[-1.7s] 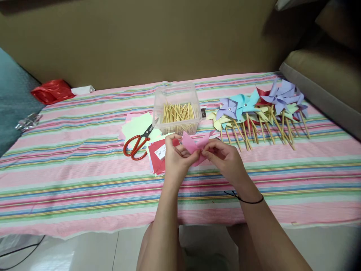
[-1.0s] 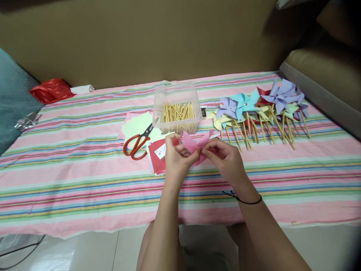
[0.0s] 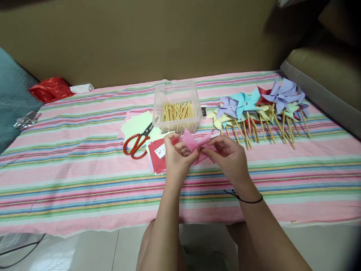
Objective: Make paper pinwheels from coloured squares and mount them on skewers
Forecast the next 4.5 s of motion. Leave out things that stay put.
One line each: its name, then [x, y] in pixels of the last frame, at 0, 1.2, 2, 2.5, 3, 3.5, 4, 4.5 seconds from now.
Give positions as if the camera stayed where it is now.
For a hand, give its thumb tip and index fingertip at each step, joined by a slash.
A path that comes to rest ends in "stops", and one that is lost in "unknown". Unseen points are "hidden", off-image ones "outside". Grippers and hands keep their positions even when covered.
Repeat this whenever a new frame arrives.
pink paper pinwheel: [199, 145] [203, 144] [187, 145] [184, 146] [178, 148] [177, 148] [175, 148] [177, 145]
wooden skewer: hidden hidden hidden hidden hidden hidden [183, 114] [207, 136]
left hand: [202, 148]/[180, 139] [206, 151]/[184, 136] [187, 146]/[173, 138] [181, 146]/[169, 136] [175, 147]/[167, 135] [175, 147]/[168, 137] [171, 147]/[166, 136] [179, 144]/[170, 135]
right hand: [203, 149]/[209, 146] [204, 149]/[218, 139] [217, 138]/[221, 132] [177, 111]/[180, 108] [176, 122]/[177, 117] [178, 120]/[181, 116] [175, 113]/[179, 108] [205, 138]/[202, 135]

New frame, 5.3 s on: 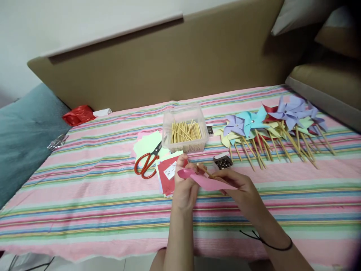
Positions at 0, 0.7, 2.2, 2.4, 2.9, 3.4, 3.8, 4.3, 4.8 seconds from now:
pink paper pinwheel: [203, 181] [202, 189] [199, 188] [199, 188] [198, 187] [195, 180] [184, 167] [189, 176] [199, 182]
wooden skewer: [210, 175] [208, 180] [205, 180] [205, 180] [206, 179] [221, 173] [243, 159] [218, 173] [209, 175]
left hand: [200, 172]/[187, 158] [196, 176]/[183, 163] [188, 171]/[180, 161] [189, 172]/[180, 161] [191, 172]/[180, 160] [188, 172]/[178, 158] [190, 172]/[184, 165] [188, 172]/[179, 162] [195, 173]/[182, 161]
right hand: [214, 181]/[210, 180] [212, 183]/[211, 182] [209, 181]/[204, 183] [209, 181]/[204, 183] [211, 181]/[207, 182] [221, 173]/[217, 173] [239, 161]/[236, 163] [216, 177]/[215, 169] [220, 179]/[206, 174]

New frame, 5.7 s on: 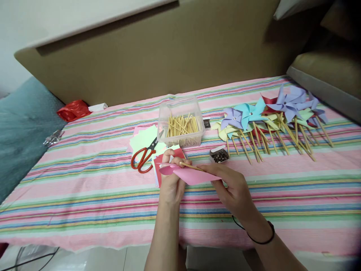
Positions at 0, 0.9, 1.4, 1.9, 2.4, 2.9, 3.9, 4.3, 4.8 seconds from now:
pink paper pinwheel: [189, 175] [189, 177] [189, 181] [181, 166] [184, 157] [185, 157] [204, 139] [199, 142] [196, 144]
wooden skewer: [200, 169] [197, 170] [199, 172] [203, 167] [205, 162] [206, 163] [209, 172] [201, 177] [200, 176]
left hand: [183, 165]/[173, 155] [179, 165]/[171, 155] [181, 166]/[171, 156] [179, 157]/[174, 147] [175, 155]/[176, 148] [174, 157]/[177, 153] [205, 163]/[186, 147] [202, 162]/[186, 149] [204, 162]/[171, 144]
right hand: [212, 174]/[196, 169] [214, 175]/[195, 170] [216, 176]/[196, 170] [216, 172]/[202, 164] [217, 169]/[204, 159] [215, 168]/[201, 161] [207, 162]/[204, 165] [200, 165]/[199, 168] [201, 166]/[200, 171]

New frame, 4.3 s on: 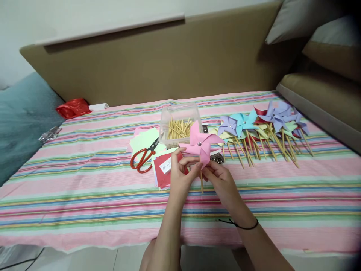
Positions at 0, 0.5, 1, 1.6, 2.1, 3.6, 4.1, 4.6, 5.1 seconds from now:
pink paper pinwheel: [200, 144] [197, 145] [186, 143] [171, 142] [173, 140] [328, 103] [297, 117] stops
wooden skewer: [201, 175] [201, 174] [193, 167] [187, 165] [192, 159] [315, 135] [310, 140] stops
stack of paper squares with white label: [164, 169] [164, 169] [164, 169] [164, 169] [164, 169] [175, 166] [173, 167] stops
left hand: [201, 162]/[186, 151] [203, 163]/[173, 146] [193, 158]/[168, 148] [181, 154]/[158, 150] [177, 154]/[157, 150] [175, 159]/[166, 156] [174, 164]/[166, 157] [170, 167]/[164, 159] [171, 167]/[168, 162]
right hand: [200, 166]/[198, 168] [200, 167]/[199, 171] [192, 177]/[192, 177] [192, 176]/[195, 183] [201, 171]/[201, 176] [311, 146]/[302, 153] unknown

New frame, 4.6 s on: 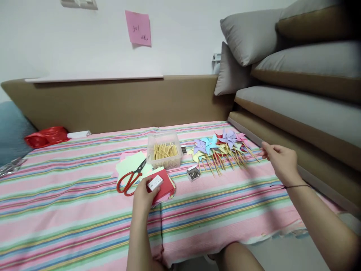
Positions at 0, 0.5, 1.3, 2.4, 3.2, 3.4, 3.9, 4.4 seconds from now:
stack of paper squares with white label: [160, 186] [160, 187] [160, 186] [154, 188] [160, 188] [153, 187] stops
red paper square with slits: hidden hidden hidden [169, 182] [176, 174] [178, 176] [192, 172] [185, 179]
left hand: [159, 186]/[153, 179] [159, 186]/[156, 182] [159, 187]/[157, 183] [145, 179]/[143, 176] [161, 172]/[163, 169] [177, 177]/[171, 176] [167, 168]/[170, 174] [184, 176]/[182, 176]
right hand: [260, 142]/[258, 151] [173, 181]/[173, 182] [171, 180]/[171, 180] [175, 177]/[175, 173] [185, 176]/[188, 167] [185, 178]/[187, 167] [199, 174]/[199, 177] [198, 173]/[194, 174]

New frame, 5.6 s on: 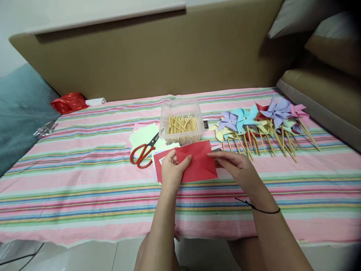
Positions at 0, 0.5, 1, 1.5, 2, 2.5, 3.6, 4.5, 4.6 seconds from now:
red paper square with slits: [197, 161] [201, 159] [197, 158] [197, 157] [195, 157] [197, 160] [199, 158] [208, 179] [207, 178]
left hand: [194, 155]/[188, 152] [199, 156]/[192, 151] [201, 159]/[192, 150] [201, 158]/[193, 149] [198, 157]/[188, 148] [200, 160]/[191, 152] [198, 159]/[188, 152] [203, 178]/[200, 161] [204, 177]/[199, 161]
right hand: [216, 157]/[209, 153] [214, 151]/[216, 149] [210, 156]/[204, 154] [208, 156]/[202, 156] [204, 157]/[202, 151] [199, 157]/[209, 141] [201, 157]/[216, 137] [207, 172]/[208, 146] [207, 172]/[208, 146]

